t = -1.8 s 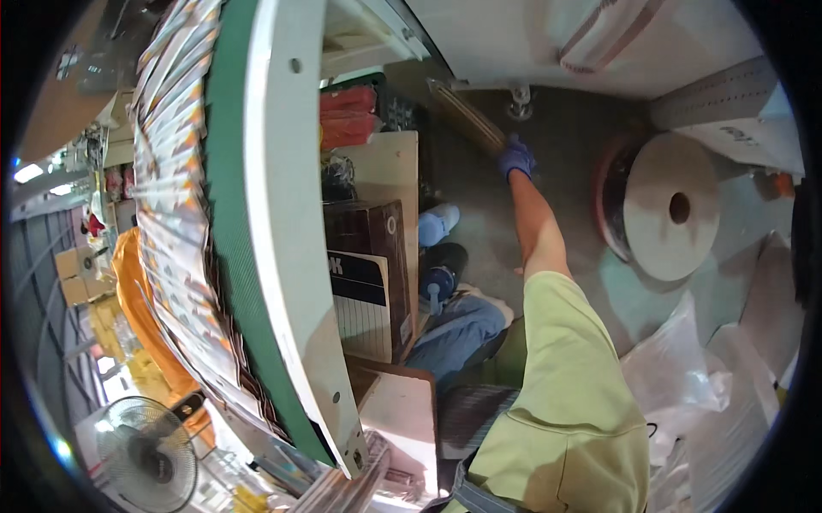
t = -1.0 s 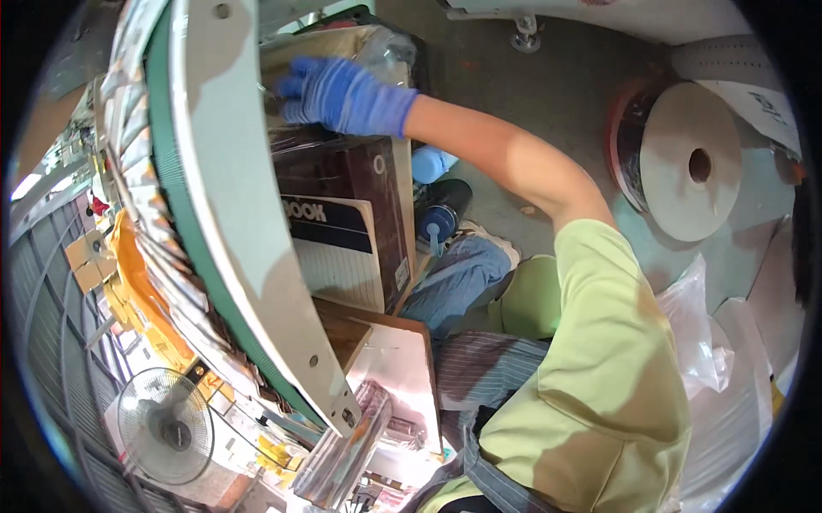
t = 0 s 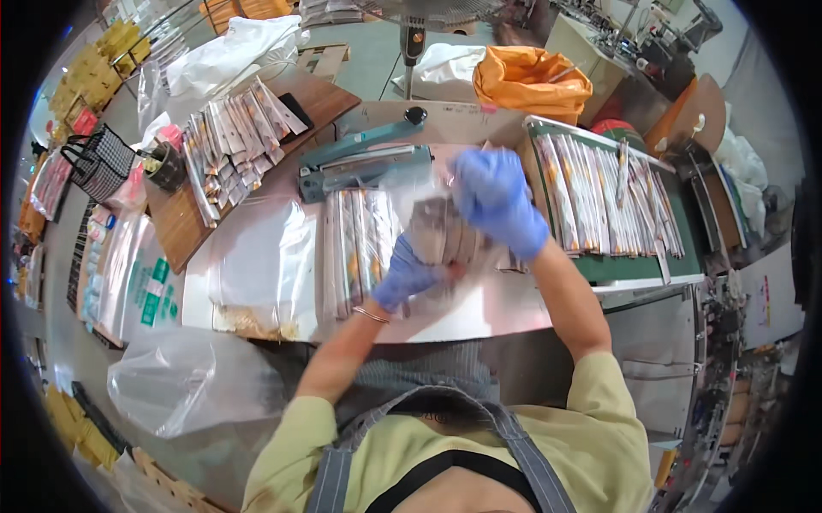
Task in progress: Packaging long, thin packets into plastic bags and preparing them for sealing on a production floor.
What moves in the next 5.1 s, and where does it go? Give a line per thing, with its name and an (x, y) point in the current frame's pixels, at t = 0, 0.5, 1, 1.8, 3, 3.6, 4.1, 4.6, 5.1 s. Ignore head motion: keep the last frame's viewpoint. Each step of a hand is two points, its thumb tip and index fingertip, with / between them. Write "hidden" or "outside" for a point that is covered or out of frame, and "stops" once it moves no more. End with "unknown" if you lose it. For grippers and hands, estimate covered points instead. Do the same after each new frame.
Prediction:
clear bag filled with packets: (439, 237) (401, 221) (381, 240) (104, 299) hidden hidden hidden hidden hidden
clear bag filled with packets: (360, 250) (360, 250) (360, 250) (129, 345) hidden hidden hidden hidden hidden
large clear plastic sack: (193, 382) (193, 382) (201, 384) (211, 387) (195, 372) stops
bundle of long thin packets: hidden (513, 217) (513, 217) (513, 217) (510, 225) (466, 230) (440, 230) (434, 262) (405, 349)
left hand: (459, 270)/(455, 217) (380, 192)/(377, 194) (356, 223)/(335, 210) (120, 343)/(106, 328) (469, 205)/(449, 184) (487, 218)/(472, 210) (430, 323)/(434, 273) (431, 293)/(438, 235) (319, 283)/(315, 284)
right hand: (458, 167)/(464, 165) (425, 106)/(424, 105) (413, 169)/(440, 160) (147, 356)/(118, 311) (593, 182)/(603, 176) (491, 209)/(489, 217) (442, 309)/(456, 254) (430, 280)/(444, 200) (380, 290)/(373, 297)

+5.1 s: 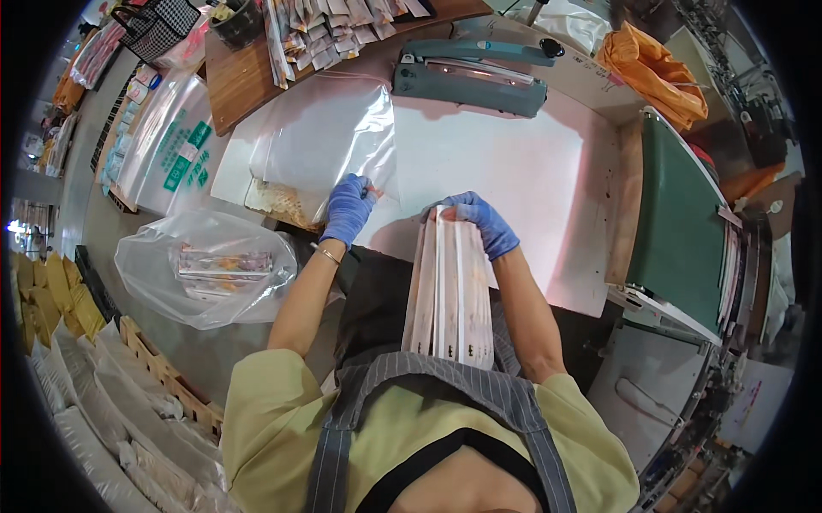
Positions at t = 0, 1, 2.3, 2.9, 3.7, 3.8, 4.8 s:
bundle of long thin packets: (450, 285) (434, 274) (663, 179) (541, 180) (439, 169) (458, 176) (458, 178)
small clear plastic bag: (327, 144) (331, 153) (571, 133) (539, 164) (434, 164) (450, 169) (459, 170)
printed chopstick wrapper: hidden hidden hidden hidden (740, 281) (740, 281) (718, 308)
left hand: (378, 186)/(372, 186) (329, 185)/(330, 183) (466, 53)/(470, 58) (535, 147)/(527, 129) (415, 151)/(413, 112) (439, 141)/(444, 104) (658, 274)/(662, 263)
right hand: (455, 215)/(442, 220) (420, 199)/(414, 203) (610, 156)/(638, 135) (541, 28)/(545, 26) (587, 121)/(608, 96) (634, 153)/(648, 134) (708, 332)/(715, 320)

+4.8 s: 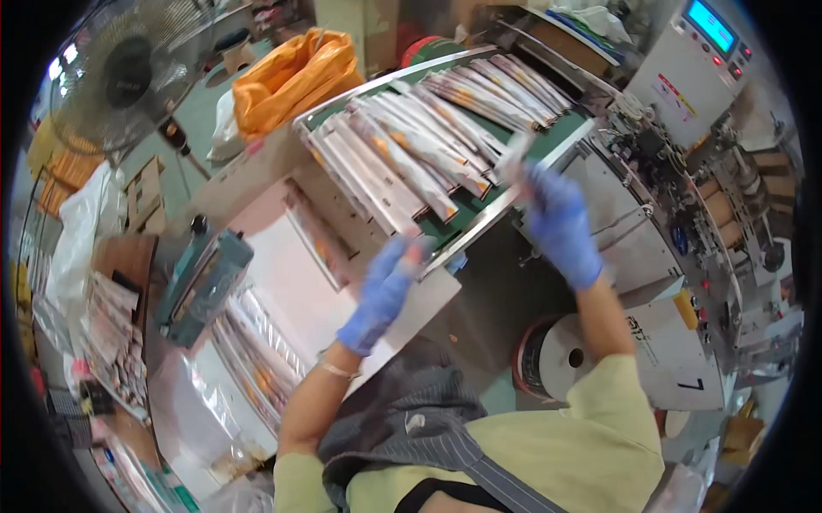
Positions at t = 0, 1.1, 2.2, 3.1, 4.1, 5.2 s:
printed chopstick wrapper: (514, 160) (297, 360) (283, 407) (294, 451) (438, 345) (339, 31)
pair of wooden chopsticks: hidden (296, 338) (292, 378) (301, 378) (710, 296) hidden
left hand: (409, 249)/(411, 227) (333, 397)/(331, 385) (322, 424)/(322, 401) (331, 445)/(337, 422) (431, 363)/(428, 369) (185, 336)/(158, 316)
right hand: (533, 190)/(522, 174) (281, 307)/(289, 323) (268, 357)/(264, 356) (314, 462)/(287, 451) (703, 255)/(706, 248) (331, 17)/(332, 20)

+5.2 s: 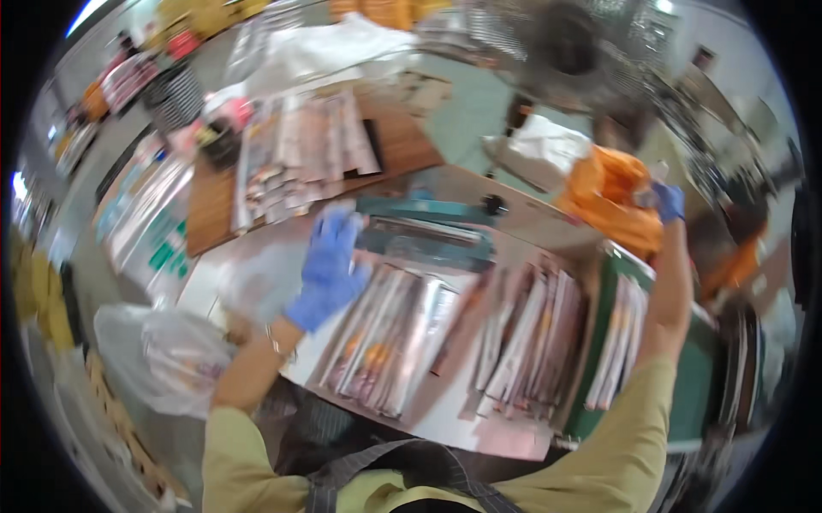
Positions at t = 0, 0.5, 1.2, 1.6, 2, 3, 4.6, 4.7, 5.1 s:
bundle of long thin packets: (533, 336) (533, 336) (509, 327) (493, 328) (537, 297) (364, 441) (417, 460) (419, 453) (465, 369)
small clear plastic bag: hidden hidden hidden hidden (311, 297) (259, 285) (428, 408) (428, 403) (456, 353)
single long thin packet: hidden (269, 126) (312, 71) hidden hidden hidden hidden hidden hidden
left hand: (363, 257)/(365, 217) (285, 136)/(280, 133) (312, 128)/(296, 131) (500, 301)/(471, 274) (499, 348)/(503, 273) (311, 329)/(308, 325) (398, 452)/(430, 461) (417, 428)/(455, 423) (454, 337)/(469, 320)
right hand: (666, 176)/(664, 178) (625, 314)/(636, 302) (550, 298)/(569, 301) (519, 298)/(531, 305) (527, 341)/(543, 301) (371, 367)/(359, 362) (457, 451)/(441, 430) (468, 417)/(449, 408) (478, 349)/(466, 331)

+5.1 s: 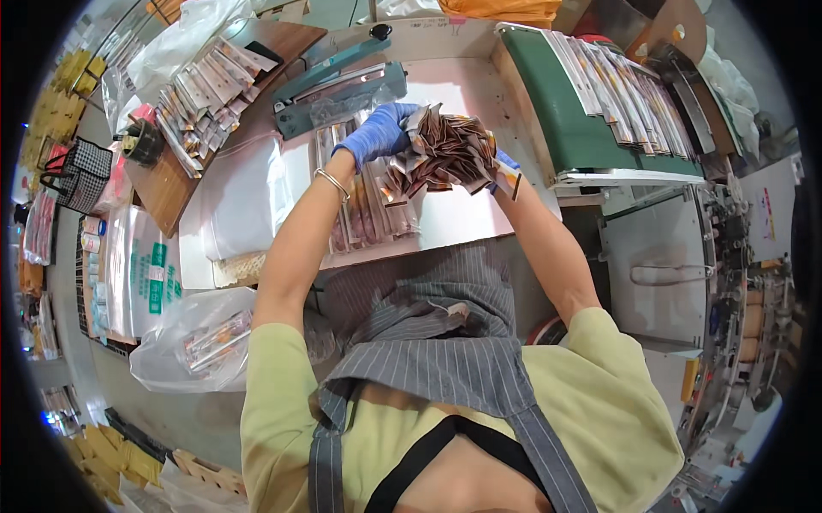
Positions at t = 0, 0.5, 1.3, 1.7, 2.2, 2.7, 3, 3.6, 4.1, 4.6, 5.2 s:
bundle of long thin packets: (447, 151) (439, 154) (412, 141) (411, 139) (410, 136) (441, 163) (447, 173) stops
small clear plastic bag: (430, 139) (424, 120) (407, 115) (406, 112) (405, 109) (433, 132) (441, 155) stops
single long thin packet: hidden hidden hidden hidden (415, 156) (441, 178) (417, 166) (390, 161) (390, 134) (388, 137) (384, 131)
left hand: (423, 135)/(429, 116) (417, 169)/(419, 153) (418, 178)/(411, 171) (417, 176)/(412, 168) (418, 176)/(416, 170) (395, 110)/(406, 93) (411, 82)/(411, 74) (396, 127)/(399, 130) (377, 99)/(382, 106) stops
right hand: (447, 130)/(429, 120) (443, 116)/(421, 123) (431, 108)/(417, 117) (430, 106)/(414, 114) (429, 107)/(412, 114) (454, 134)/(465, 142) (491, 106)/(490, 99) (386, 65)/(388, 68) (389, 40)/(386, 43) (390, 41)/(387, 44) (387, 50)/(387, 54)

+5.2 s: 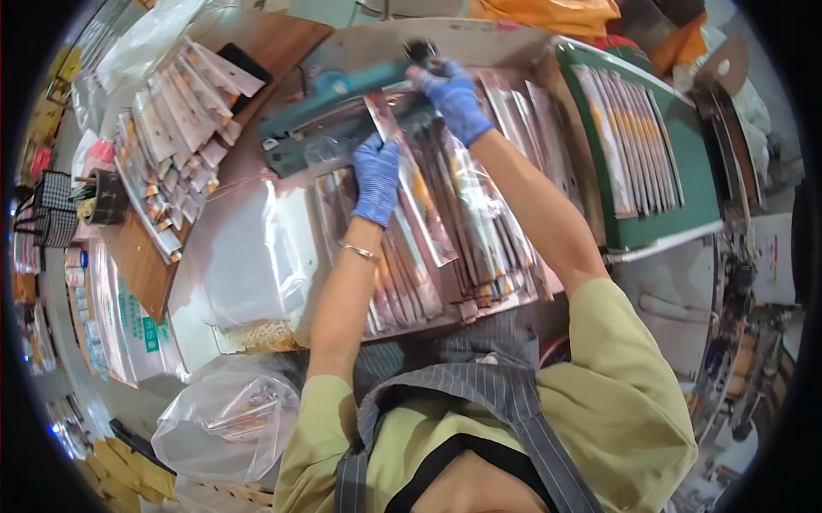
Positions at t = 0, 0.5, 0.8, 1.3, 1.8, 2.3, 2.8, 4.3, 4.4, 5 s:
teal heat sealer: (344, 122) (347, 116) (347, 116) (347, 116) (347, 116) (321, 111) (330, 113) (256, 292) stops
large clear plastic sack: (229, 421) (229, 421) (229, 421) (229, 421) (229, 421) (229, 421) hidden (251, 424) (250, 411) (184, 445)
bundle of long thin packets: (385, 263) (385, 263) (385, 263) (385, 263) (385, 263) (385, 263) hidden (225, 469) (227, 483) hidden
small clear plastic bag: (383, 256) (383, 256) (383, 256) (383, 256) (383, 256) (383, 256) hidden (227, 459) (229, 472) hidden
bundle of long thin packets: (478, 224) (459, 221) (442, 220) (486, 320) (461, 211) (400, 195) (369, 207) (250, 412) (244, 418) hidden
small clear plastic bag: (471, 205) (454, 193) (439, 200) (490, 315) (445, 193) (391, 178) (366, 200) (248, 417) (242, 422) hidden
single long thin packet: (411, 182) (536, 299) hidden hidden hidden hidden hidden hidden hidden hidden
left hand: (404, 136)/(409, 140) (460, 208)/(454, 197) (418, 231)/(418, 221) (415, 334)/(417, 324) (486, 265)/(467, 200) (344, 168)/(348, 160) (330, 184)/(335, 167) (209, 456)/(180, 444) (204, 450)/(180, 439) (130, 477)/(128, 471)
right hand: (419, 70)/(417, 75) (552, 314)/(545, 305) (482, 201)/(488, 187) (568, 313)/(572, 310) (496, 165)/(497, 154) (357, 23)/(365, 8) (404, 60)/(399, 75) (244, 442)/(228, 419) (259, 450)/(243, 426) (208, 479)/(190, 487)

